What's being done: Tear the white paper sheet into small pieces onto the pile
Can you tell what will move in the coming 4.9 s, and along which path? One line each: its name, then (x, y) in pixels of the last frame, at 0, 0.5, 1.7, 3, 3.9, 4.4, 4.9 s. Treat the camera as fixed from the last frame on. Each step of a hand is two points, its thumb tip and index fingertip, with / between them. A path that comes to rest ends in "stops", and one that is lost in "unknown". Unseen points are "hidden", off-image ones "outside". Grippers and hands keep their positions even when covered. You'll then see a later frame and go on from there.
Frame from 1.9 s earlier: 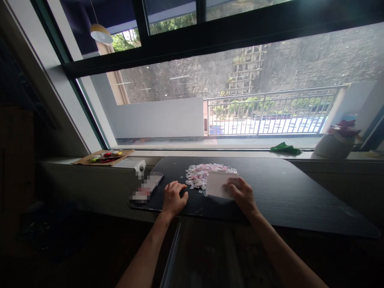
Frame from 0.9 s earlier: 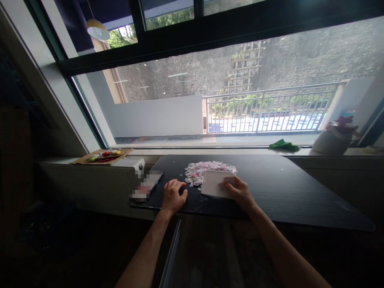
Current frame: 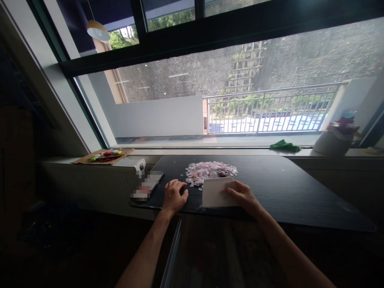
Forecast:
white paper card: (217, 193) (217, 196) (215, 195) (219, 187) (218, 194) (221, 182) (235, 180)
right hand: (224, 188)/(224, 186) (224, 190)/(223, 188) (226, 188)/(222, 186) (231, 185)/(228, 184) (229, 187)/(226, 189) (231, 182)/(229, 180) (245, 181)/(243, 179)

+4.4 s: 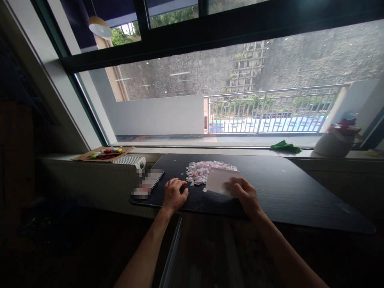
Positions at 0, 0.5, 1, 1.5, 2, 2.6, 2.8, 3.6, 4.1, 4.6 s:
white paper card: (221, 182) (236, 180) (252, 183) (267, 194) (267, 196) (275, 203) (268, 203) (227, 181) (222, 184) (218, 187)
right hand: (232, 182)/(229, 179) (245, 181)/(244, 179) (259, 182)/(259, 181) (277, 192)/(273, 190) (276, 198)/(276, 194) (286, 204)/(282, 200) (281, 202)/(278, 197) (236, 183)/(236, 181) (231, 186)/(231, 183) (225, 189)/(227, 185)

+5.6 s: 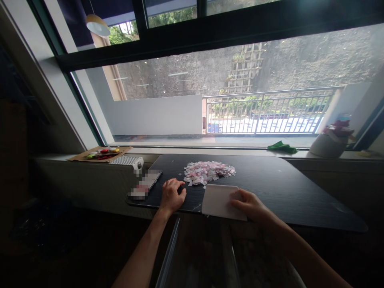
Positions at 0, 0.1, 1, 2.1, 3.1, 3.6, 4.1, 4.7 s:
white paper card: (221, 201) (224, 201) (225, 175) (236, 178) (236, 180) (238, 183) (241, 185) (247, 184)
left hand: (183, 189)/(185, 185) (183, 189)/(185, 185) (183, 189)/(185, 185) (184, 189)/(185, 185) (183, 189)/(185, 185) (183, 189)/(185, 185) (215, 185)/(215, 188) (215, 189)/(216, 190)
right hand: (230, 201)/(229, 198) (232, 201)/(231, 197) (233, 178)/(232, 175) (243, 181)/(243, 177) (245, 182)/(244, 181) (250, 183)/(249, 182) (251, 186)/(250, 184) (256, 186)/(256, 184)

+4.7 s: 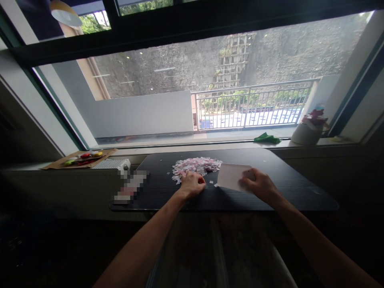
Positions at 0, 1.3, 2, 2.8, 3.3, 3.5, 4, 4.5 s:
white paper card: (234, 177) (233, 173) (244, 175) (255, 189) (252, 187) (244, 184) (250, 196) (217, 186)
left hand: (203, 185)/(205, 186) (178, 187)/(182, 183) stops
right hand: (242, 178)/(242, 176) (241, 175)/(240, 172) (253, 176)/(253, 173) (264, 190)/(262, 188) (261, 190)/(259, 186) (252, 186)/(252, 183) (259, 195)/(256, 191) (225, 187)/(225, 185)

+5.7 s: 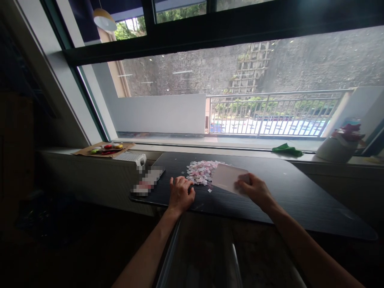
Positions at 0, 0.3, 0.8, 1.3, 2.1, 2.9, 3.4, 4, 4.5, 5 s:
white paper card: (229, 178) (228, 182) (236, 182) (253, 193) (270, 202) (260, 193) (263, 206) (228, 188) (226, 202) (228, 176)
right hand: (237, 183)/(237, 182) (237, 186)/(236, 184) (245, 186)/(245, 184) (262, 195)/(263, 193) (280, 205)/(278, 201) (270, 197)/(269, 195) (275, 208)/(271, 203) (236, 190)/(236, 187) (235, 199)/(233, 195) (234, 181)/(235, 179)

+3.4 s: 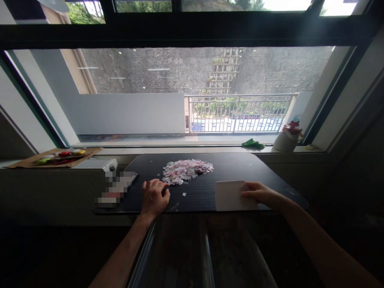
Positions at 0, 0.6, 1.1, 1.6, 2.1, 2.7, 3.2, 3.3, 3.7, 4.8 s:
white paper card: (232, 195) (202, 183) (200, 197) (202, 172) (198, 180) (202, 183) (204, 181) (204, 181) (204, 182) (201, 186)
left hand: (166, 189)/(168, 187) (166, 190)/(169, 186) (166, 190)/(170, 187) (166, 189)/(169, 187) (166, 189)/(169, 186) (166, 190)/(170, 187) (184, 195)/(184, 196) (181, 192)/(182, 194) (183, 193)/(183, 195) (164, 190)/(167, 188)
right hand: (240, 195)/(238, 192) (209, 184)/(209, 182) (207, 193)/(206, 189) (207, 176)/(208, 174) (208, 180)/(206, 178) (212, 183)/(211, 182) (213, 182)/(211, 180) (213, 182)/(212, 180) (213, 182)/(212, 180) (211, 186)/(210, 185)

